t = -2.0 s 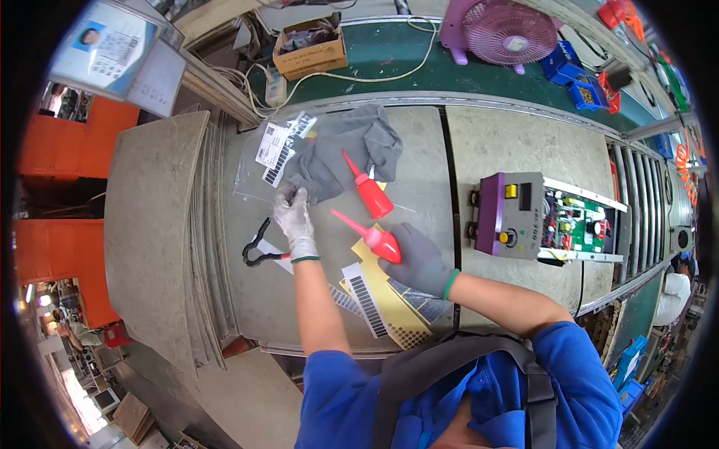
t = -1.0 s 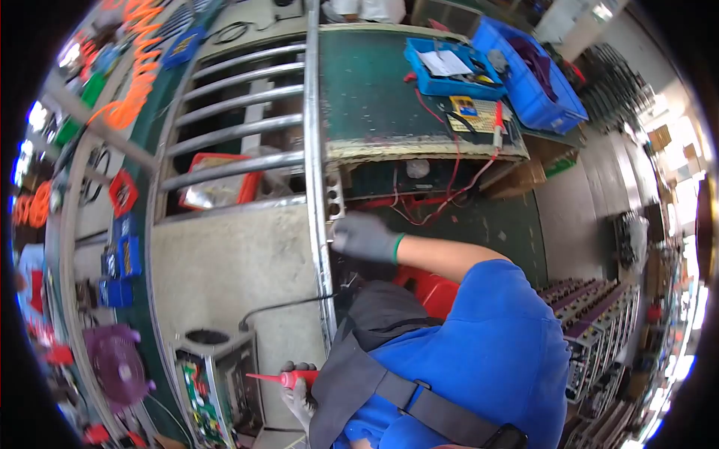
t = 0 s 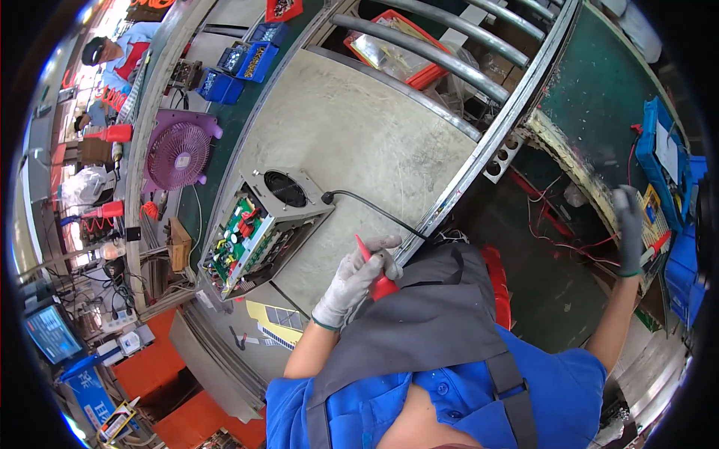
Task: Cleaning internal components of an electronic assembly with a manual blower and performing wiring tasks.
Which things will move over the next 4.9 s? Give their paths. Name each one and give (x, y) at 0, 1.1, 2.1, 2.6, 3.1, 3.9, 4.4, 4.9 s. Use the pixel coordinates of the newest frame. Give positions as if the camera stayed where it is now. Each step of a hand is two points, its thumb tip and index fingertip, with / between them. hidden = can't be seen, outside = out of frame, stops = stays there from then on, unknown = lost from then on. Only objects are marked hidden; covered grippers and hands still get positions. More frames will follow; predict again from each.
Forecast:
red squeeze bottle: (380, 282) (300, 340) (313, 324) (315, 314) (321, 311) (356, 275) (372, 275) (293, 319)
black-handled cutting pliers: (624, 200) (272, 343) (325, 316) (417, 249) (415, 254) (547, 194) (482, 177) (529, 182)
left hand: (376, 254)/(398, 242) (289, 318)/(308, 304) (309, 309)/(325, 293) (320, 311)/(326, 297) (327, 309)/(329, 298) (346, 264)/(348, 256) (364, 254)/(363, 243) (300, 317)/(291, 302)
right hand: (617, 207)/(616, 198) (345, 326)/(326, 304) (370, 316)/(369, 301) (437, 262)/(439, 245) (428, 272)/(431, 252) (540, 212)/(550, 207) (468, 204)/(462, 173) (319, 330)/(312, 308)

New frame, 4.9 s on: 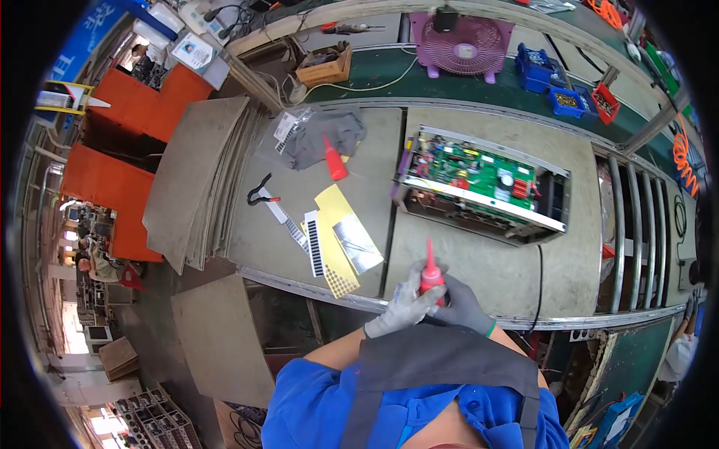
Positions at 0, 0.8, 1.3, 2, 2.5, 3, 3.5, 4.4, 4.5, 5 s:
red squeeze bottle: (431, 281) (302, 145) stops
black-handled cutting pliers: (576, 357) (590, 404) stops
open purple-front welding machine with cord: (483, 185) (483, 185) (483, 185) (481, 196) (481, 223) (337, 303) (237, 363) (216, 376) (204, 375) (177, 366)
left hand: (440, 287)/(434, 261) (321, 169)/(311, 157) (351, 198)/(350, 187) (384, 187)/(397, 190) (386, 231)/(399, 232) (299, 317)/(315, 308) (260, 403)/(260, 393) (239, 403)/(242, 394) (224, 401)/(226, 391) (200, 395)/(200, 387)
right hand: (424, 309)/(431, 283) (492, 357)/(500, 360) (509, 337)/(507, 329) (577, 178)/(561, 168) (532, 186)/(522, 192) (345, 216)/(344, 216) (195, 304)/(199, 306) (181, 326)/(189, 317) (171, 327)/(178, 319) (154, 326)/(159, 319)

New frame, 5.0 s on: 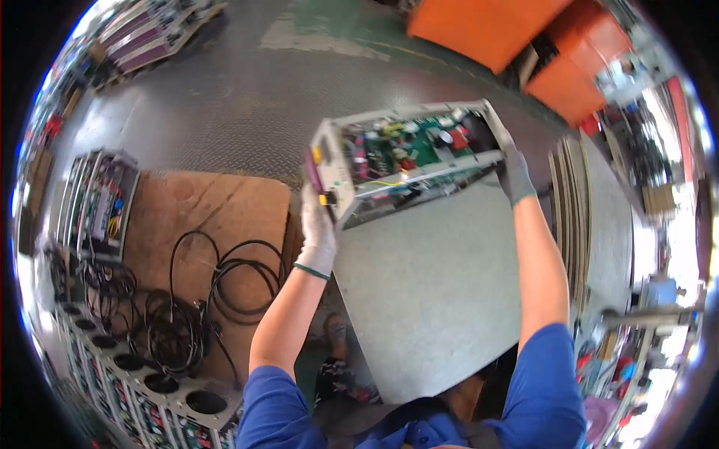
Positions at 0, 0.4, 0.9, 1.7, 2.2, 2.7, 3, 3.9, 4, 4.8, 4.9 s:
open purple-front welding machine with cord: (407, 157) (425, 160) stops
grey-green pallet board: (540, 445) (540, 445) (540, 445) (540, 445) (540, 445) (540, 445) (540, 445) outside outside outside outside
left hand: (306, 183)/(322, 177) (363, 292)/(352, 265) (375, 321)/(369, 293) (379, 324)/(371, 294) (373, 317)/(368, 289) (364, 277)/(363, 256) (444, 327)/(462, 317) (496, 437)/(503, 423) (496, 435)/(496, 427) (536, 435)/(526, 429) (540, 438)/(529, 431)
right hand: (504, 135)/(492, 133) (527, 205)/(527, 210) (501, 147)/(496, 151) (445, 118)/(441, 114) (454, 323)/(449, 317) outside outside outside outside outside outside

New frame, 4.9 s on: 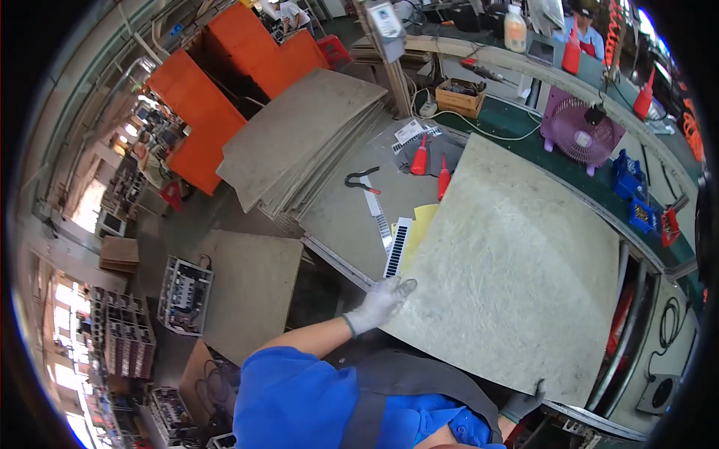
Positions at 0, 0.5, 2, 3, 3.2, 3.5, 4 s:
grey-green pallet board: (511, 269) (261, 256) (283, 119) (361, 137) stops
left hand: (413, 286)/(403, 293) (231, 286)/(230, 292) (259, 213)/(266, 223) (348, 289)/(351, 287) (386, 275)/(388, 273) (502, 337)/(503, 327) (562, 342)/(561, 336)
right hand: (540, 385)/(543, 372) (434, 345)/(433, 337) (344, 116)/(375, 111) outside outside (637, 408)/(636, 420) (640, 390)/(639, 405)

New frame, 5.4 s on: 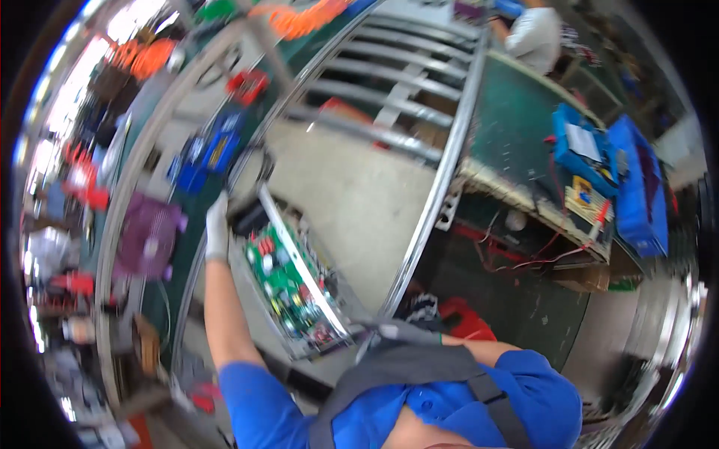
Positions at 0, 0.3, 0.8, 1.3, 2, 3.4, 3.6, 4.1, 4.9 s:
black-handled cutting pliers: (540, 186) (540, 186) (540, 186) (540, 186) (510, 211) (382, 323) (386, 321) (364, 354) (358, 367)
open purple-front welding machine with cord: (294, 275) (277, 296) (278, 317) (314, 323) stops
left hand: (222, 197)/(232, 196) (237, 284)/(213, 271) (340, 367)/(298, 391) (288, 380)/(275, 374) (370, 385)/(358, 380) (385, 313)/(384, 304) (388, 305)/(391, 310) (339, 362)/(330, 357) (339, 378)/(360, 380)
right hand: (386, 325)/(360, 320) (358, 273)/(348, 263) (288, 239)/(283, 236) (392, 290)/(383, 268) (515, 227)/(514, 220) (399, 321)/(379, 321) (400, 316)/(384, 319) (384, 365)/(366, 336) (388, 369)/(361, 352)

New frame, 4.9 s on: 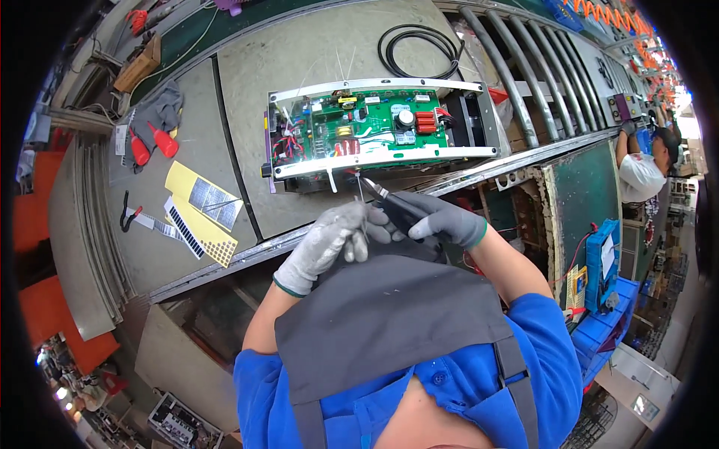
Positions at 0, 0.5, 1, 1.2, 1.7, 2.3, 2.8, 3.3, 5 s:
black-handled cutting pliers: (393, 205) (392, 196) (384, 206) (369, 205) (339, 144) (323, 76) (345, 75) (391, 47) (376, 54)
open purple-front welding machine with cord: (376, 132) (376, 132) (376, 132) (380, 131) (370, 131) (377, 146) (351, 135) (360, 136) (390, 155)
white cable tie offcuts: hidden (345, 209) (330, 211) (329, 197) (325, 158) (320, 103) (239, 304) hidden hidden
left hand: (357, 203)/(366, 228) (345, 208)/(352, 226) (320, 230)/(319, 232) (331, 225)/(331, 213) (266, 150)/(281, 144) (307, 115)/(309, 106) (238, 291)/(244, 285) (302, 277)/(309, 283) (341, 86)/(334, 96)
right hand: (416, 236)/(386, 203) (419, 222)/(384, 200) (412, 232)/(391, 192) (416, 221)/(397, 166) (401, 170)/(373, 118) (360, 125)/(320, 107) (377, 84)/(348, 51) (429, 82)/(398, 41) (391, 123)/(353, 115)

